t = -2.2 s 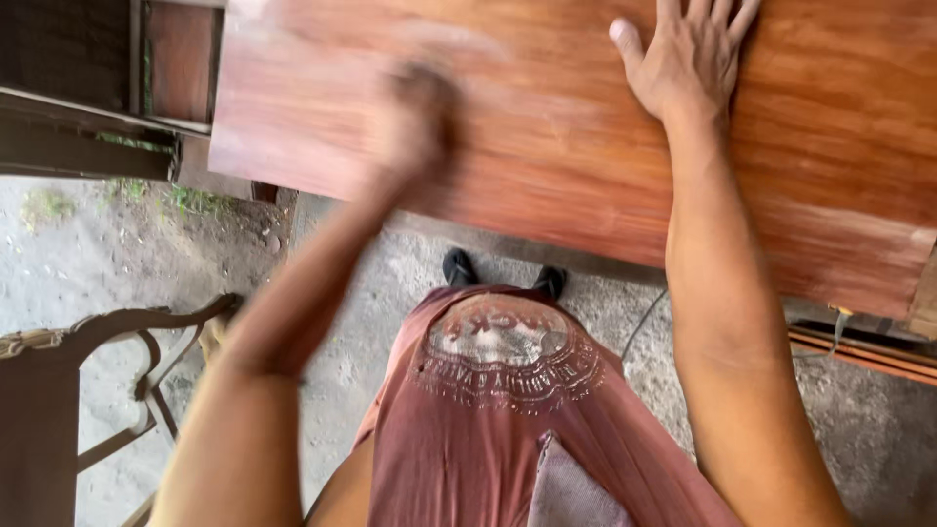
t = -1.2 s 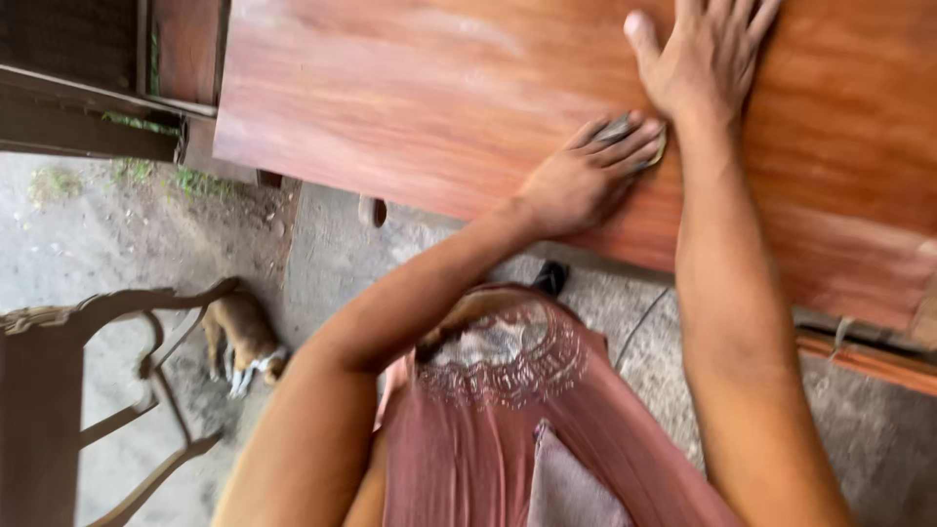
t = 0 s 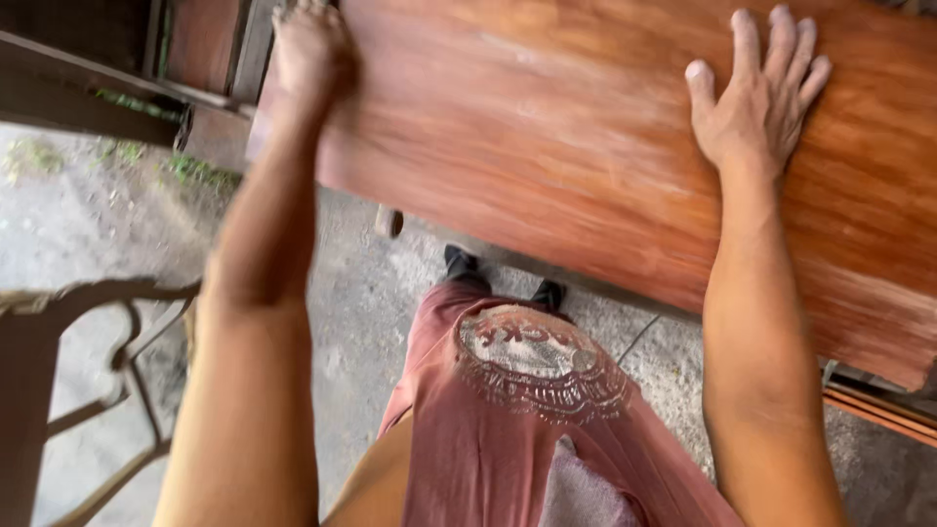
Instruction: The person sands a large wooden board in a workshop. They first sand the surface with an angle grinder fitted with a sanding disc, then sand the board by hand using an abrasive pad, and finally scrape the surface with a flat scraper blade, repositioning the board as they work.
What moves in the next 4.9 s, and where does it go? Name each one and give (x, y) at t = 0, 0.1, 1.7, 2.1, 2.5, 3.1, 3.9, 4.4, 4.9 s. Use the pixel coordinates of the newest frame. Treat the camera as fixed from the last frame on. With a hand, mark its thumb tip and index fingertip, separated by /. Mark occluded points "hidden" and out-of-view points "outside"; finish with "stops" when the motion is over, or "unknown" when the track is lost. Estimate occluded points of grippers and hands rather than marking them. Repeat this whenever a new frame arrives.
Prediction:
gray and yellow abrasive pad: (305, 18) (451, 20) outside outside outside (480, 133) (489, 219) (490, 216) hidden
gray abrasive pad: hidden hidden hidden hidden hidden hidden (510, 209) (591, 239) (678, 225)
left hand: (384, 28)/outside (492, 56)/outside (592, 27)/(595, 23) (546, 27)/outside (436, 20)/outside (484, 175)/(505, 131) (475, 212)/(482, 216) (476, 184)/(480, 195) (545, 158)/(541, 118)
right hand: (698, 71)/(744, 21) (701, 78)/(747, 26) (720, 75)/(762, 27) (725, 82)/(763, 41) (730, 79)/(766, 37) (724, 61)/(762, 15) (491, 219)/(499, 193) (611, 233)/(600, 219) (689, 227)/(678, 228)

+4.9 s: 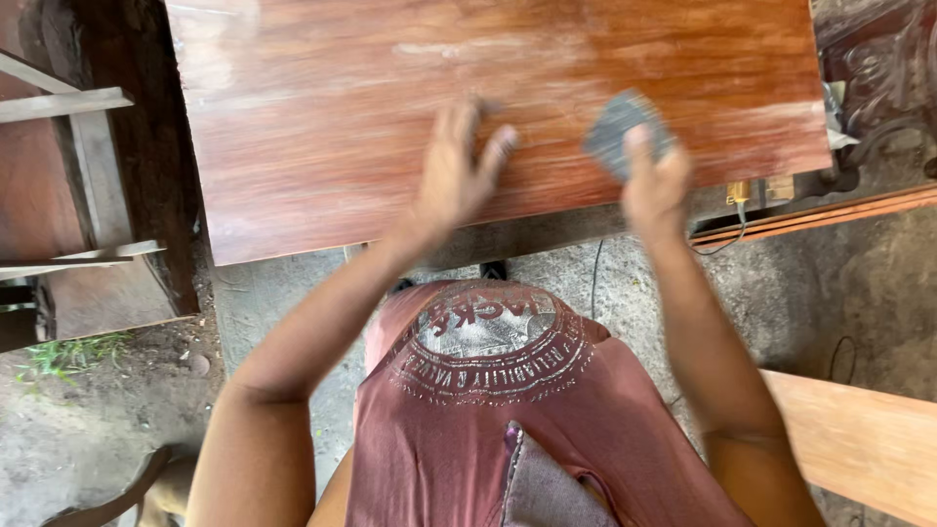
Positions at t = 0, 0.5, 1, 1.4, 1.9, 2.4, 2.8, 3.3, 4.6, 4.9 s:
gray abrasive pad: (627, 135) (460, 66) (451, 24) outside outside outside outside outside (736, 10) (627, 50)
left hand: (511, 123)/(491, 92) outside outside outside outside outside outside outside outside unknown
right hand: (639, 129)/(625, 139) (461, 84)/(457, 71) (430, 54)/(419, 16) outside outside outside outside outside (670, 3)/outside (604, 74)/(613, 42)

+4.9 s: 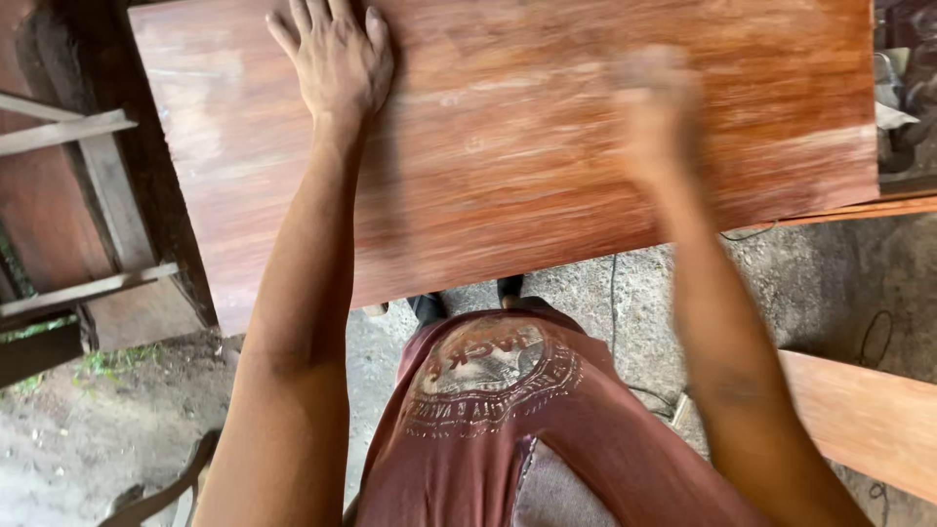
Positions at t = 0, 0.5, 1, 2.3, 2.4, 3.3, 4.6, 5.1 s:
gray abrasive pad: (647, 70) (753, 166) (831, 169) (754, 142) (847, 162) (858, 156) (870, 84) (840, 24)
right hand: (620, 97)/(631, 61) (701, 175)/(725, 135) (783, 163)/(792, 141) (763, 148)/(787, 124) (789, 145)/(811, 129) (793, 130)/(801, 120) (771, 65)/(762, 62) (702, 23)/(693, 31)

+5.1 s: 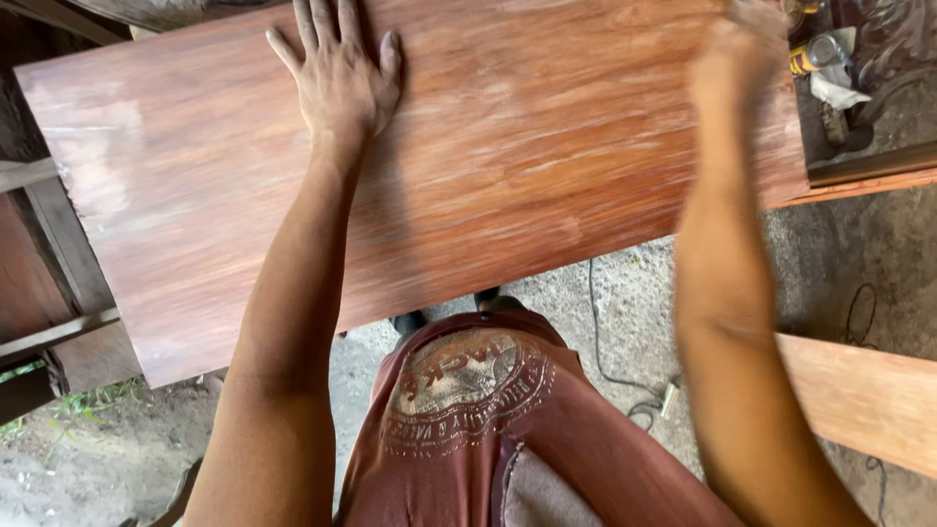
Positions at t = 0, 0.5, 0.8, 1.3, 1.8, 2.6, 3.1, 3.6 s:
gray abrasive pad: (753, 18) outside outside outside outside outside (672, 76) (524, 154)
left hand: (396, 25)/outside (400, 30)/outside (397, 21)/outside (395, 21)/outside (395, 20)/outside (387, 19)/outside (393, 21)/outside (407, 62)/(375, 26)
right hand: (619, 25)/(613, 33) (571, 5)/outside outside outside outside (716, 5)/outside (664, 79)/(680, 42) (513, 186)/(508, 150)

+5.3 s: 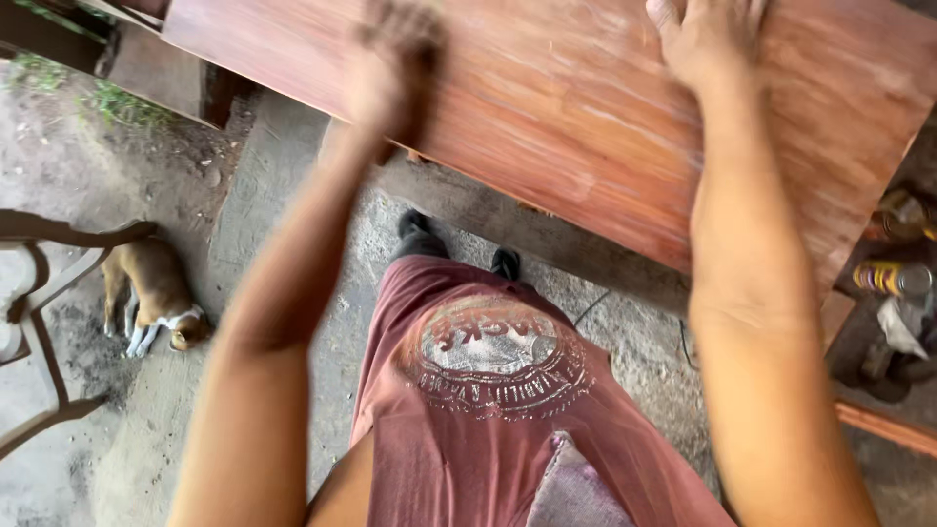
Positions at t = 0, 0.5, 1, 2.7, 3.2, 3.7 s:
gray and yellow abrasive pad: (406, 26) (391, 6) outside outside hidden hidden
left hand: (415, 39)/(445, 3) (440, 33)/outside (452, 12)/outside (468, 38)/(491, 1) unknown

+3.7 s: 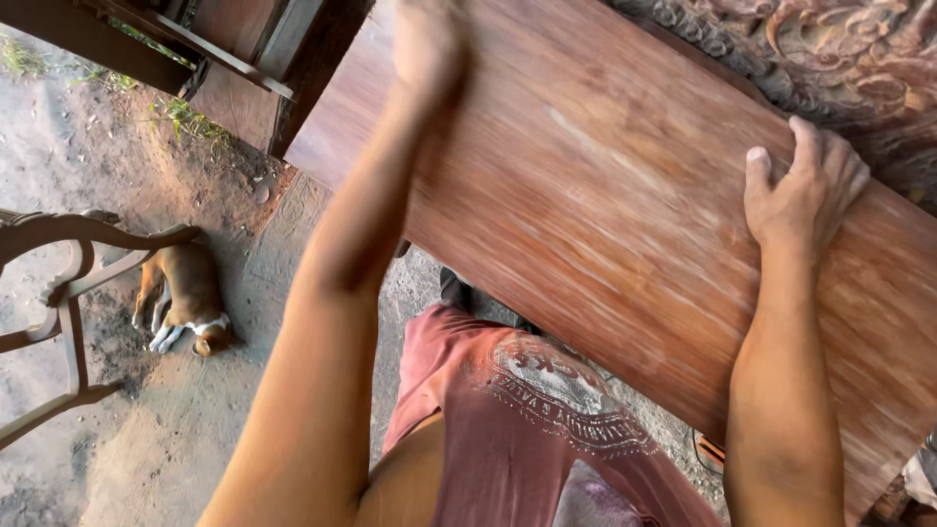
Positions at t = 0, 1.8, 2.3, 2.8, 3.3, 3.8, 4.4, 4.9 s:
large reddish wooden board: (615, 205) (608, 225) (634, 213) (676, 256) (668, 258) (649, 235) (634, 197) (605, 182)
flat metal scraper blade: hidden hidden hidden (739, 374) (728, 363) (729, 273) (732, 49) outside
left hand: (467, 2)/(460, 3) (449, 12)/outside (663, 364)/(693, 339) (771, 408)/(764, 356) (783, 412)/(775, 362) (642, 294)/(660, 264) (448, 34)/outside (465, 46)/(409, 10)
right hand: (764, 167)/(794, 139) (781, 183)/(798, 175) outside (798, 454)/(798, 457) (737, 370)/(740, 365) (905, 437)/(924, 432) (683, 51)/(684, 23) outside

